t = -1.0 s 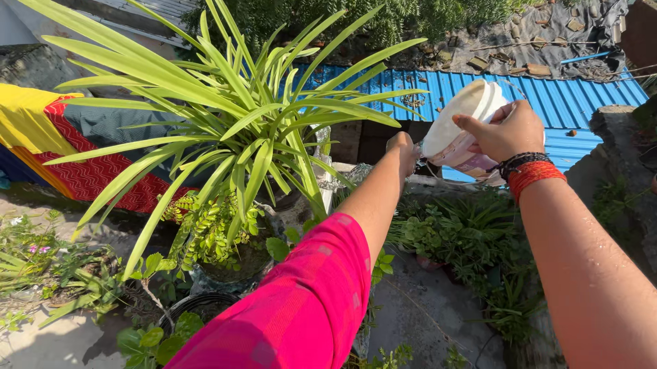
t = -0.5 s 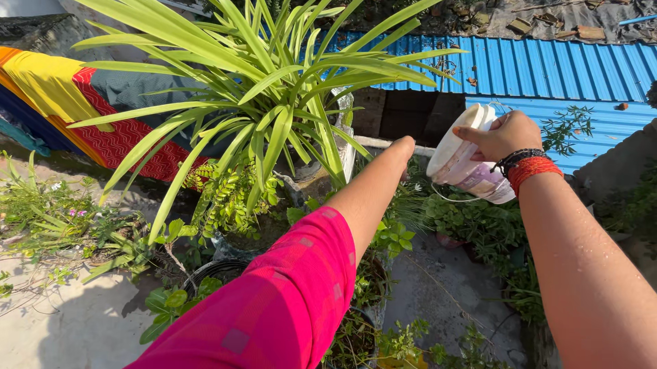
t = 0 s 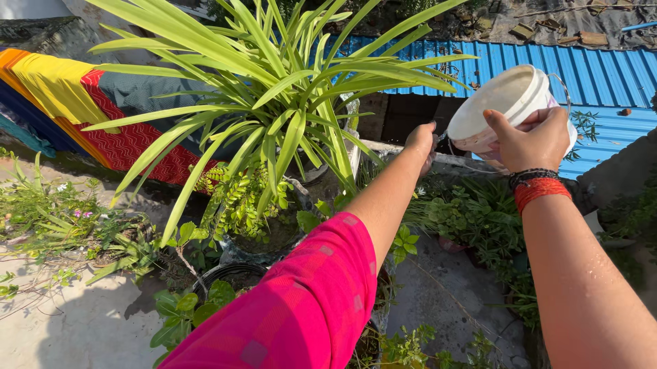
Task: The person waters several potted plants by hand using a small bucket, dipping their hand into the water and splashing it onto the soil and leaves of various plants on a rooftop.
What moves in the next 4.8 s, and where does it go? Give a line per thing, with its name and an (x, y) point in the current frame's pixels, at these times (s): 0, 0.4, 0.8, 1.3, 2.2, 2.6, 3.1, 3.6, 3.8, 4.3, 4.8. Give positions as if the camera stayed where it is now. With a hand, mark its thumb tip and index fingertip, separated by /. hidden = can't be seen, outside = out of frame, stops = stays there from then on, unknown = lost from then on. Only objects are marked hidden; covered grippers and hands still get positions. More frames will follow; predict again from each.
small white plastic bucket: (508, 115) (479, 200) (453, 241) (423, 268) (458, 305) (267, 282) outside outside outside outside hidden
left hand: (435, 121)/(436, 134) (420, 172)/(422, 177) (393, 232)/(400, 231) (396, 235)/(407, 236) (385, 261)/(390, 246) (157, 267)/(213, 235) outside outside outside outside unknown
right hand: (487, 114)/(531, 120) (483, 191)/(513, 203) (432, 257)/(477, 253) (390, 291)/(437, 282) (485, 319)/(511, 346) outside outside outside outside outside outside

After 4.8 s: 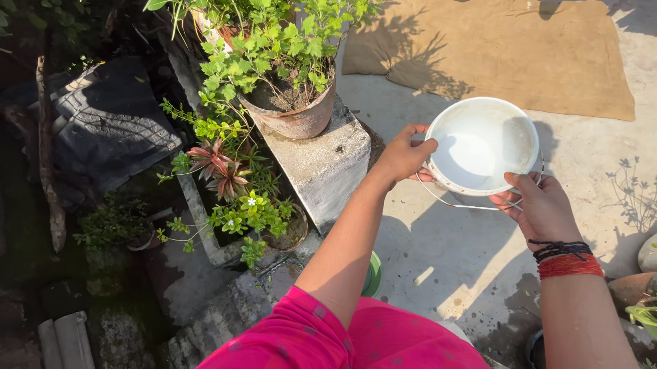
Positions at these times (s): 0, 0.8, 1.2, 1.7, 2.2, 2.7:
small white plastic bucket: (481, 148) (450, 35) outside outside (291, 66) (315, 246)
left hand: (436, 144)/(429, 130) (411, 49)/(399, 43) (362, 2)/(348, 1) (307, 2)/(297, 7) (281, 98)/(264, 107) (338, 288)/(322, 292)
right hand: (510, 177)/(513, 173) (488, 39)/(491, 39) outside outside (311, 38)/(301, 43) (317, 217)/(308, 212)

